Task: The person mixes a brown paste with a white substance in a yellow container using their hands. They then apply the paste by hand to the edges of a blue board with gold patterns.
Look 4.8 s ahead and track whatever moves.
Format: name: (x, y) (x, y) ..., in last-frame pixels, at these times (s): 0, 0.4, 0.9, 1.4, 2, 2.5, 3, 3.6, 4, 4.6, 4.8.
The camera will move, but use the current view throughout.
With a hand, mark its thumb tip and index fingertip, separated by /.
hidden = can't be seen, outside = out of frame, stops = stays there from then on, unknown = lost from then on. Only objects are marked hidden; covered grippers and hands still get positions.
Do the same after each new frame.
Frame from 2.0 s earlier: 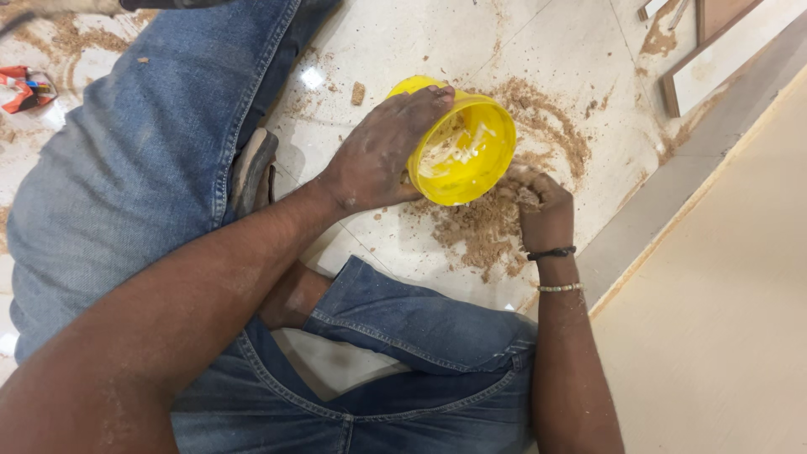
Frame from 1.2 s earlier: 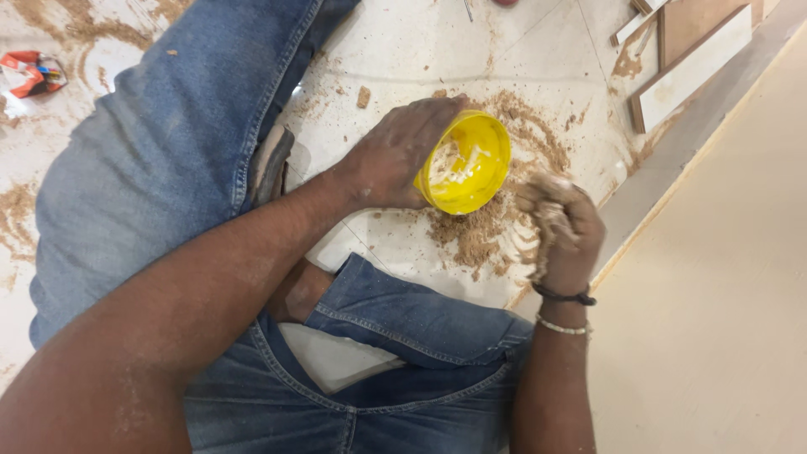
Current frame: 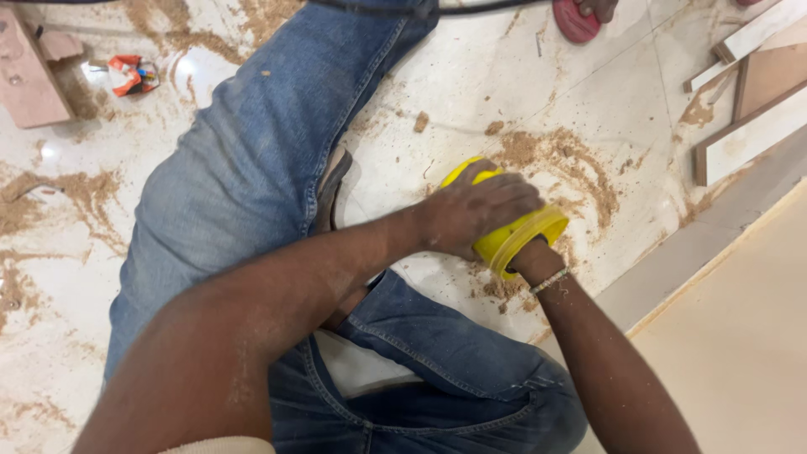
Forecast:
yellow plastic container: (511, 223) (501, 233) (501, 216) (503, 127) (506, 127) (508, 128) (507, 128) (508, 126) (505, 130) (500, 86) (500, 86)
crumbly brown paste: (507, 290) (507, 290) (507, 290) (497, 245) (493, 238) (508, 250) (504, 245) (521, 242) (509, 252) (493, 234) (507, 242)
left hand: (492, 265)/(542, 202) (483, 267)/(529, 215) (488, 258)/(523, 170) (491, 185)/(470, 78) (497, 182)/(477, 80) (499, 182)/(480, 78) (501, 190)/(478, 81) (502, 188)/(473, 78) (492, 189)/(467, 87) (450, 144)/(424, 77) (429, 170)/(414, 113)
right hand: (473, 241)/(473, 215) (463, 224)/(465, 199) (542, 217)/(529, 199) (531, 239)/(534, 232) (500, 245)/(520, 221) (541, 230)/(544, 213) (499, 244)/(508, 230) (533, 245)/(546, 210) (510, 243)/(523, 224) (494, 219)/(503, 187) (528, 206)/(527, 190)

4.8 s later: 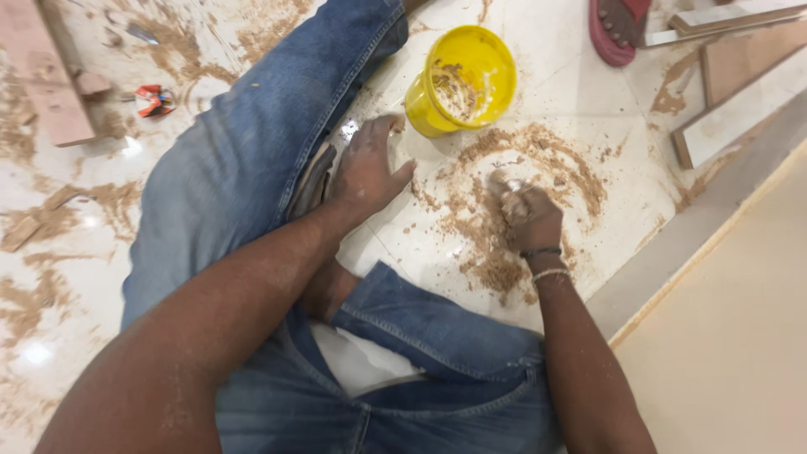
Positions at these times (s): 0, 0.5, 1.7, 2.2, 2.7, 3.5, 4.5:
crumbly brown paste: (494, 230) (503, 234) (521, 232) (517, 233) (517, 235) (526, 230) (514, 222)
left hand: (413, 169)/(394, 119) (451, 276)/(427, 254) (480, 194)/(466, 181) (475, 190)/(460, 181) (479, 189)/(465, 180) stops
right hand: (519, 204)/(516, 190) (508, 236)/(537, 201) (559, 216)/(554, 213) (543, 228)/(539, 211) (563, 215)/(573, 214) (547, 222)/(562, 212) (527, 224)/(530, 203)

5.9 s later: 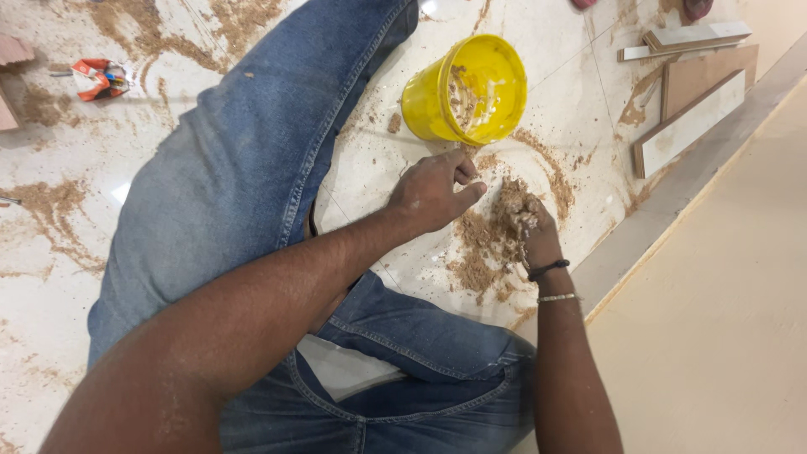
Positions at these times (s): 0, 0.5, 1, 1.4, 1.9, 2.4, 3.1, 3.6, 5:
crumbly brown paste: (504, 221) (483, 234) (489, 229) (489, 225) (498, 206) (505, 219) (477, 220) (503, 213) (468, 239)
right hand: (519, 213)/(516, 204) (485, 217)/(506, 198) (514, 197)/(513, 197) (479, 213)/(500, 187) (503, 207)/(509, 194) (518, 225)/(526, 214) (471, 210)/(478, 203) (501, 207)/(504, 191) (462, 214)/(465, 200)

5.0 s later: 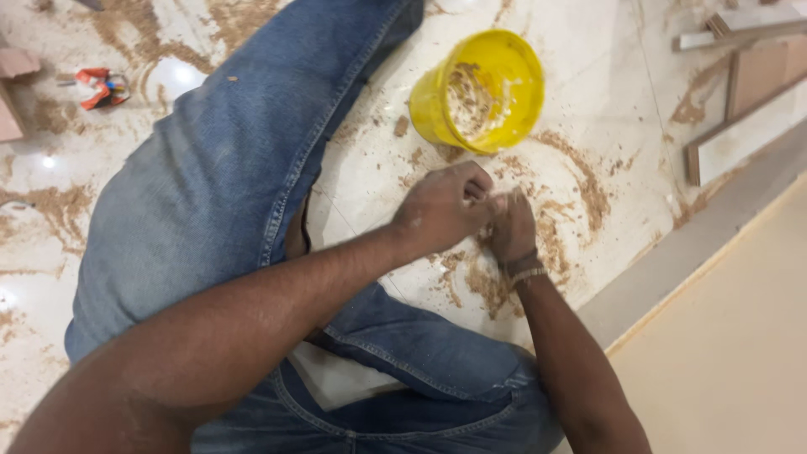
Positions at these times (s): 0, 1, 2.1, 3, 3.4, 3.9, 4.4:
crumbly brown paste: (489, 246) (521, 228) (475, 252) (479, 219) (487, 243) (483, 226) (489, 256)
lump of brown paste: hidden hidden hidden (460, 181) (462, 191) (464, 203) (466, 215)
left hand: (495, 207)/(482, 188) (493, 200)/(477, 183) (488, 184)/(482, 208) (459, 143)/(485, 166) (475, 174)/(480, 194) (475, 178)/(478, 194) (471, 168)/(473, 204)
right hand: (484, 219)/(487, 205) (516, 231)/(541, 220) (503, 235)/(498, 216) (478, 220)/(475, 212) (517, 236)/(505, 217) (474, 231)/(481, 222) (484, 260)/(485, 237)

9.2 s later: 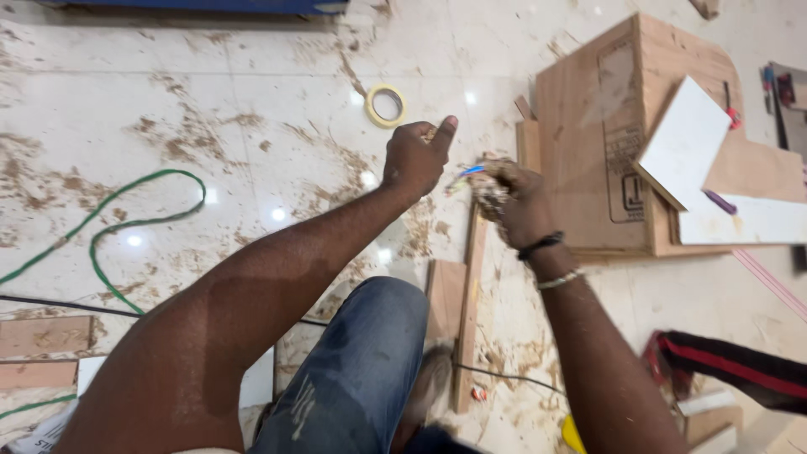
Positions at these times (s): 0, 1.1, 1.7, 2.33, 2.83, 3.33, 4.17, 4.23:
crumbly brown paste: (492, 195) outside outside outside outside outside outside outside
lump of brown paste: (429, 134) outside outside outside outside hidden hidden hidden
left hand: (454, 117)/(439, 152) outside outside outside outside unknown
right hand: (483, 187)/(479, 171) outside outside outside outside outside outside outside

